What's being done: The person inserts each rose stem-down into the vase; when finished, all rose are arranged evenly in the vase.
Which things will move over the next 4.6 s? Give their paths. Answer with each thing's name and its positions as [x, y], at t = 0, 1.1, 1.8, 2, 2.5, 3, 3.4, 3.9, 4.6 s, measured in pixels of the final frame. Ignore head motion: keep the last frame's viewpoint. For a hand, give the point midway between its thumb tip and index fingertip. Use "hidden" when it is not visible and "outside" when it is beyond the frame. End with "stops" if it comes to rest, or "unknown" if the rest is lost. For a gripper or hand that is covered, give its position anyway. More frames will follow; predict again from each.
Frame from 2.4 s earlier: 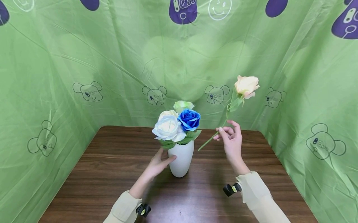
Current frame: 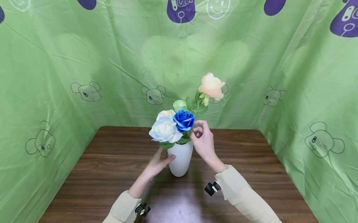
peach rose: [209, 94] [216, 104] [216, 102] [217, 102] [204, 96] [195, 114] [195, 115] [195, 122] [196, 122]
right hand: [191, 129] [194, 129] [200, 117] [202, 114] [198, 114] [190, 132] [192, 129] [191, 136] [192, 138]

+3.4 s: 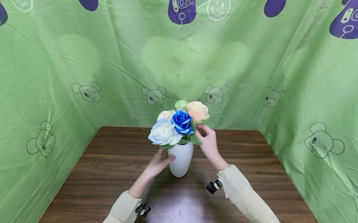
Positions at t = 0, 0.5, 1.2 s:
peach rose: [196, 115] [196, 123] [197, 122]
right hand: [193, 130] [191, 137] [192, 138]

